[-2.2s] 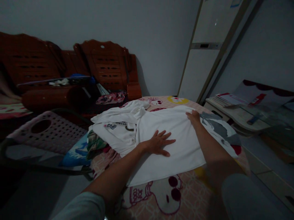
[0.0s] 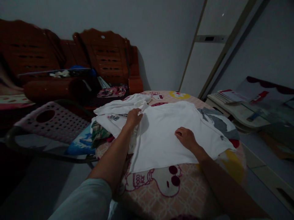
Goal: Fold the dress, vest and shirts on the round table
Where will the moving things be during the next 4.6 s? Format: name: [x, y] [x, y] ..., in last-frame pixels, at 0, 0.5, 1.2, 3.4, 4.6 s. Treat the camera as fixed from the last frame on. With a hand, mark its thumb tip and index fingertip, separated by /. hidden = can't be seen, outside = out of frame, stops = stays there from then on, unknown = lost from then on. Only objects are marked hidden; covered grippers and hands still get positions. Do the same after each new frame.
plain white T-shirt: [169, 130] [171, 129] [178, 129] [185, 127] [188, 128]
left hand: [143, 115]/[142, 111] [146, 126]/[149, 121] [165, 132]/[169, 132] [148, 101]/[148, 97] unknown
right hand: [176, 134]/[175, 136] [169, 140]/[168, 142] [159, 146]/[153, 145] [179, 140]/[182, 140] [189, 145]/[183, 139]

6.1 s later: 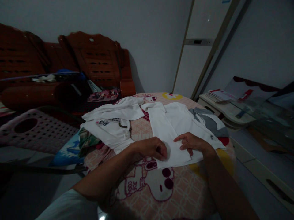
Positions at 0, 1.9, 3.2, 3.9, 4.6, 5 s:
plain white T-shirt: [176, 128] [179, 129] [180, 129] [178, 129] [171, 131] [171, 132]
left hand: [162, 162]/[165, 160] [148, 114]/[146, 113] [163, 124]/[162, 116] [150, 118]/[149, 111] [144, 113]/[146, 108] [156, 116]/[157, 110]
right hand: [180, 150]/[174, 143] [157, 162]/[157, 162] [150, 169]/[158, 165] [154, 171]/[150, 168] [143, 164]/[137, 166] [143, 170]/[140, 169]

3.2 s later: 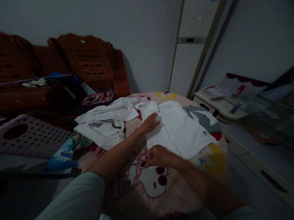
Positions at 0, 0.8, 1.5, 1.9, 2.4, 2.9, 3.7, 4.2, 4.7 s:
plain white T-shirt: [174, 127] [172, 127] [165, 129] [165, 130] [164, 131] [163, 130] [164, 131] [164, 130] [161, 132]
left hand: [158, 123]/[157, 115] [144, 118]/[144, 110] [139, 113]/[141, 108] [150, 115]/[151, 109] [159, 125]/[158, 119] [190, 170]/[188, 158] [189, 156]/[191, 156] [188, 159]/[193, 150] [174, 131]/[175, 129]
right hand: [144, 168]/[153, 163] [148, 170]/[145, 167] [137, 163]/[131, 166] [137, 170]/[134, 169] [185, 125]/[184, 126] [191, 133]/[192, 135] [197, 132]/[198, 135] [201, 135]/[199, 135] unknown

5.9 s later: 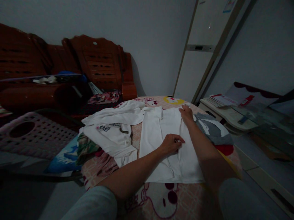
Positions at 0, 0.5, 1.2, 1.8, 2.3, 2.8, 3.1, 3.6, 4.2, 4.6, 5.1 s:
left hand: [180, 144]/[185, 143] [177, 144]/[180, 146] [178, 146]/[180, 147] [169, 123]/[171, 120] [167, 120]/[168, 115] [170, 136]/[173, 135] [181, 182]/[182, 175] [183, 177]/[184, 178] [181, 177]/[182, 180] [146, 136]/[145, 136] [146, 136]/[142, 138]

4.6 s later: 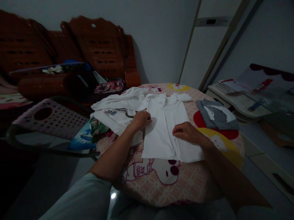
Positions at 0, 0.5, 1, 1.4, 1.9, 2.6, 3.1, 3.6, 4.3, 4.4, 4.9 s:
left hand: [150, 120]/[149, 121] [150, 120]/[147, 122] [150, 120]/[146, 124] [150, 120]/[146, 124] [146, 119]/[143, 122] [156, 122]/[159, 116] [156, 120]/[158, 113] [148, 119]/[147, 114] [148, 119]/[145, 119] stops
right hand: [174, 134]/[174, 137] [172, 157]/[160, 148] [159, 151]/[156, 153] [156, 150]/[154, 153] [147, 154]/[146, 156] [171, 130]/[167, 129] [171, 137]/[169, 139] [165, 160]/[155, 153] [157, 156]/[153, 156] [159, 155]/[154, 156] [168, 155]/[155, 152]

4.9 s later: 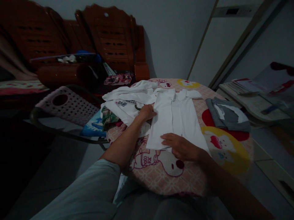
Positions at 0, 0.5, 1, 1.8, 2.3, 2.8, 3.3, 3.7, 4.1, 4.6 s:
plain white T-shirt: [175, 119] [175, 119] [175, 118] [175, 119] [175, 119] [174, 119] [176, 119] [174, 119] [177, 108] [175, 107]
left hand: [155, 114]/[153, 113] [155, 114]/[153, 113] [155, 114]/[153, 113] [155, 114]/[152, 113] [155, 111]/[153, 110] [170, 123]/[172, 113] [163, 153]/[170, 145] [158, 144]/[169, 141] [160, 104]/[168, 104] [158, 120]/[166, 117]
right hand: [174, 149]/[161, 145] [179, 149]/[167, 147] [177, 148]/[166, 143] [167, 143]/[162, 143] [156, 149]/[153, 146] [177, 135]/[172, 133] [194, 157]/[185, 149] [199, 148]/[191, 146] [198, 109]/[192, 106] [191, 124]/[185, 122]

